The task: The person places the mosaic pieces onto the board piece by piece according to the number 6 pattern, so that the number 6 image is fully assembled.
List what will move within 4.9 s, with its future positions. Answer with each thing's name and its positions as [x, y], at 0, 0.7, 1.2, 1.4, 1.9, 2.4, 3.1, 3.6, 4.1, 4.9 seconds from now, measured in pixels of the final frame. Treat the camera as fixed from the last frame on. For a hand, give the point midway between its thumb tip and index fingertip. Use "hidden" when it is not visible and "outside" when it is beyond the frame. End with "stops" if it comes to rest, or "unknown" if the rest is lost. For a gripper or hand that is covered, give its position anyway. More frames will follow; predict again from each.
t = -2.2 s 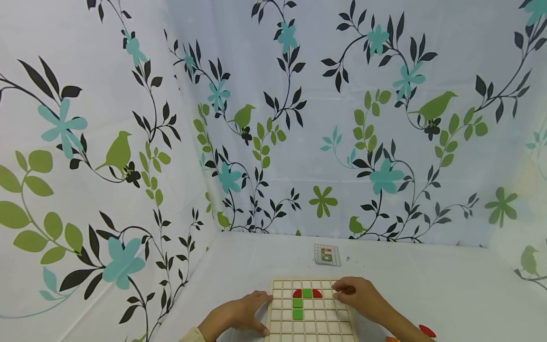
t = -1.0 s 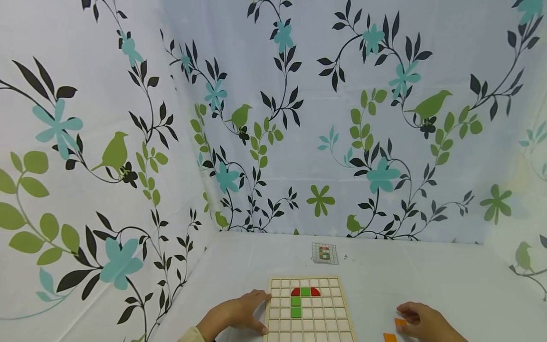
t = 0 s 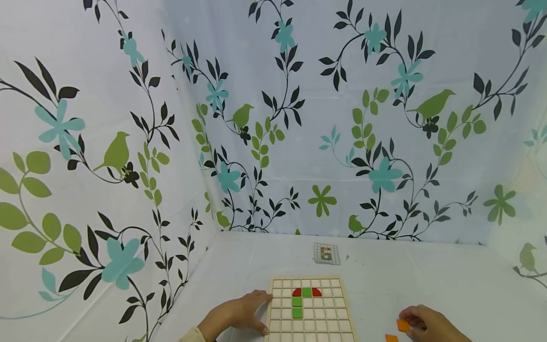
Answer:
orange square mosaic tile: [403, 325] [397, 321] [360, 306] [343, 306] [317, 312] [314, 313] [307, 314] stops
right hand: [396, 325] [391, 321] [354, 306] [336, 305] [311, 311] [308, 312] [301, 313] [301, 312] [328, 294] [413, 310]

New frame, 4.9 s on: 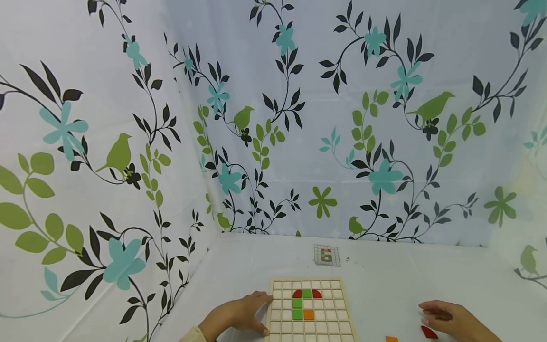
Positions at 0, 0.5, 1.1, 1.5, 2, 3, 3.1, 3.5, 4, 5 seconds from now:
red quarter-circle mosaic tile: [428, 332] [426, 331] [425, 326] [424, 326] [424, 325] [357, 307] [349, 306] [326, 307] [321, 312] [318, 315]
right hand: [414, 312] [419, 322] [416, 325] [415, 325] [415, 326] [349, 306] [340, 306] [319, 308] [313, 313] [311, 316]

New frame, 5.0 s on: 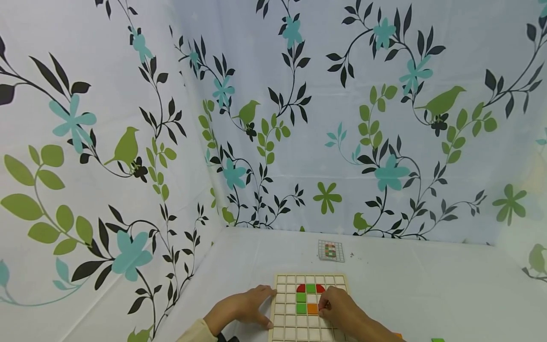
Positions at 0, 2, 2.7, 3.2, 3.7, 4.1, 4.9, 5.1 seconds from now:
green square mosaic tile: [438, 340] [438, 340] [422, 332] [412, 327] [354, 315] [330, 319] [324, 321] [324, 322]
right hand: [315, 311] [438, 335] unknown

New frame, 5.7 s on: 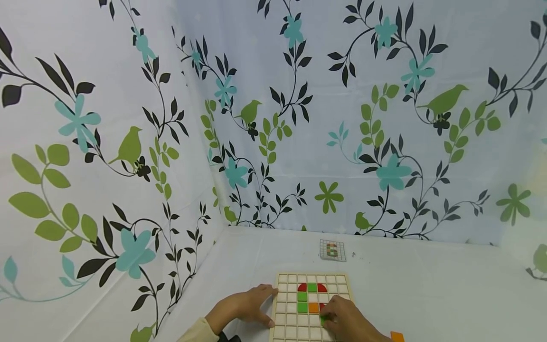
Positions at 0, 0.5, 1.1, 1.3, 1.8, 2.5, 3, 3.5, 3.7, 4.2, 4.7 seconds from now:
orange square mosaic tile: [397, 336] [397, 336] [397, 336] [397, 336] [397, 337] [383, 326] [343, 312] [314, 313] [308, 318] [302, 319] [301, 320]
right hand: [317, 320] [344, 305] [388, 324] [391, 329] [391, 332] [376, 323] [338, 312] [308, 315] [303, 317] [298, 318] [296, 320]

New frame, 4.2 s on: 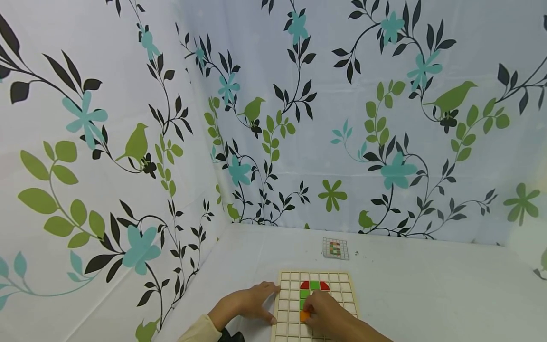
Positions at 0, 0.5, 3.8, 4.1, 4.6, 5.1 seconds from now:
red quarter-circle mosaic tile: hidden hidden [423, 323] [388, 311] [347, 324] [331, 328]
right hand: [301, 316] [299, 318] [414, 326] [378, 312] [338, 324] [324, 329]

